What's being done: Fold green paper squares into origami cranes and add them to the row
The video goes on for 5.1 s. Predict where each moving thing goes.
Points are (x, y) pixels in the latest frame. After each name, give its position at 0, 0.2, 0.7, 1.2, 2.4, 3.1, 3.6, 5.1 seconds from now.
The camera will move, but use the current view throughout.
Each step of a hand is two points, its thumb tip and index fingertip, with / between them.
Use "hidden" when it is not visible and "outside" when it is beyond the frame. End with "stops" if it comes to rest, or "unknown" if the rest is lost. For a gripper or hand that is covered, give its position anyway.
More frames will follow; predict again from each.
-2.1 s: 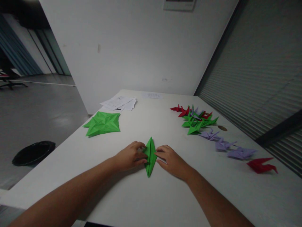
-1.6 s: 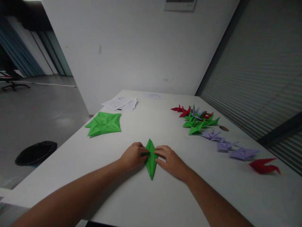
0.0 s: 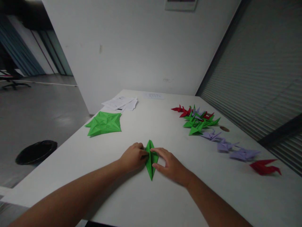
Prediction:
green diamond-shaped folded paper: (151, 159) (151, 159) (151, 159) (151, 158) (151, 159) (151, 150) (152, 153) (149, 157)
left hand: (146, 158)/(147, 158) (145, 157)/(147, 157) (143, 155)/(146, 149) (145, 156)/(147, 144) (146, 156)/(147, 155) (147, 148)/(144, 148) (150, 150)/(146, 150) (153, 155)/(147, 145)
right hand: (153, 164)/(150, 151) (152, 170)/(147, 156) (151, 175)/(144, 161) (150, 177)/(146, 162) (151, 176)/(147, 164) (154, 154)/(163, 136) (154, 157)/(158, 139) (152, 153)/(154, 158)

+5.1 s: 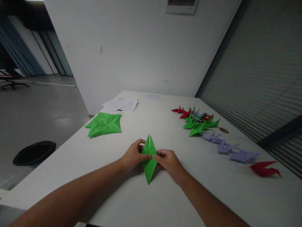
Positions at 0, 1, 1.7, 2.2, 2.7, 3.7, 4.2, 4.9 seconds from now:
green diamond-shaped folded paper: (150, 158) (150, 159) (149, 158) (149, 159) (151, 159) (155, 157) (156, 158) (154, 161)
left hand: (154, 157)/(148, 146) (152, 157)/(143, 147) (151, 155)/(142, 145) (150, 156)/(142, 147) (154, 157)/(145, 148) (153, 159)/(150, 144) (153, 155)/(156, 151) (156, 159)/(150, 154)

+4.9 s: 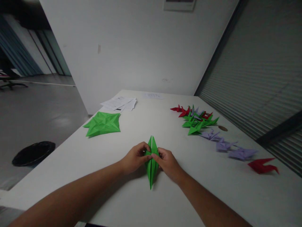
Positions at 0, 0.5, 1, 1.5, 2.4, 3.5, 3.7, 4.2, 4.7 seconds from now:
green diamond-shaped folded paper: (152, 160) (152, 158) (153, 159) (156, 154) (153, 161) (151, 157) stops
left hand: (154, 157)/(149, 153) (155, 163)/(150, 144) (155, 168)/(151, 148) (154, 172)/(151, 151) (154, 161)/(150, 147) (153, 156)/(148, 145) (153, 156)/(148, 145) (152, 156)/(147, 145) (151, 155)/(142, 152)
right hand: (151, 154)/(154, 158) (152, 151)/(154, 156) (150, 155)/(150, 155) (154, 149)/(155, 149) (149, 157)/(150, 156) (150, 155)/(155, 157) (150, 156)/(154, 158) stops

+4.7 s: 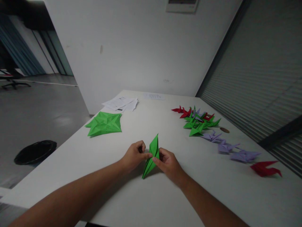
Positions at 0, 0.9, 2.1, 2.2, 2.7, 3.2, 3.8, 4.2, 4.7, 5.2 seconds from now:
left hand: (153, 155)/(143, 152) (154, 154)/(151, 147) (153, 157)/(151, 149) (154, 158)/(151, 150) (151, 151)/(152, 147) (153, 158)/(152, 149) (154, 160)/(157, 150) (152, 160)/(150, 155) (150, 160)/(148, 158) (155, 160)/(151, 149)
right hand: (152, 157)/(155, 159) (154, 157)/(148, 156) (152, 154)/(153, 152) (152, 153)/(152, 154) (155, 151)/(156, 154) (154, 153)/(157, 155) (153, 155)/(156, 157) stops

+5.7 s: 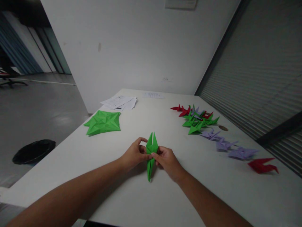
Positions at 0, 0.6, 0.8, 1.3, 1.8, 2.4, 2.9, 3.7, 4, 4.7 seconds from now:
green diamond-shaped folded paper: (151, 155) (152, 157) (154, 155) (158, 150) (159, 149) (159, 149) (154, 154) (155, 151) (156, 150) (151, 158)
left hand: (155, 157)/(147, 143) (155, 161)/(149, 146) (156, 165)/(151, 148) (155, 170)/(152, 154) (156, 173)/(152, 157) (157, 171)/(153, 157) (158, 168)/(153, 155) (157, 172)/(152, 160) (157, 174)/(153, 162) (153, 156)/(150, 156)
right hand: (150, 153)/(152, 155) (150, 155)/(152, 156) (151, 153)/(153, 154) (156, 148)/(159, 149) (158, 146)/(161, 148) (156, 148)/(159, 150) (152, 151)/(153, 153) (153, 149)/(156, 151) (154, 148)/(156, 151) (148, 154)/(150, 156)

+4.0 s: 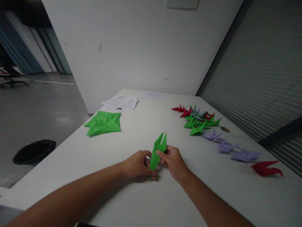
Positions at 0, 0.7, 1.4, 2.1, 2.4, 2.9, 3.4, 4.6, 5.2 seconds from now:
green diamond-shaped folded paper: (158, 153) (153, 160) (153, 160) (153, 156) stops
left hand: (159, 177)/(154, 164) (155, 158)/(151, 158) (154, 155)/(148, 150) (153, 163)/(153, 152) (153, 163)/(153, 152) (152, 160)/(152, 156) (152, 156)/(150, 157) (152, 153)/(148, 153) (154, 154)/(153, 154)
right hand: (155, 151)/(158, 153) (150, 157)/(151, 158) (153, 155)/(157, 157) (156, 154)/(156, 153) (156, 153)/(156, 153) (155, 154)/(156, 153) (153, 159)/(155, 155) (153, 156)/(160, 156) (153, 162)/(154, 158)

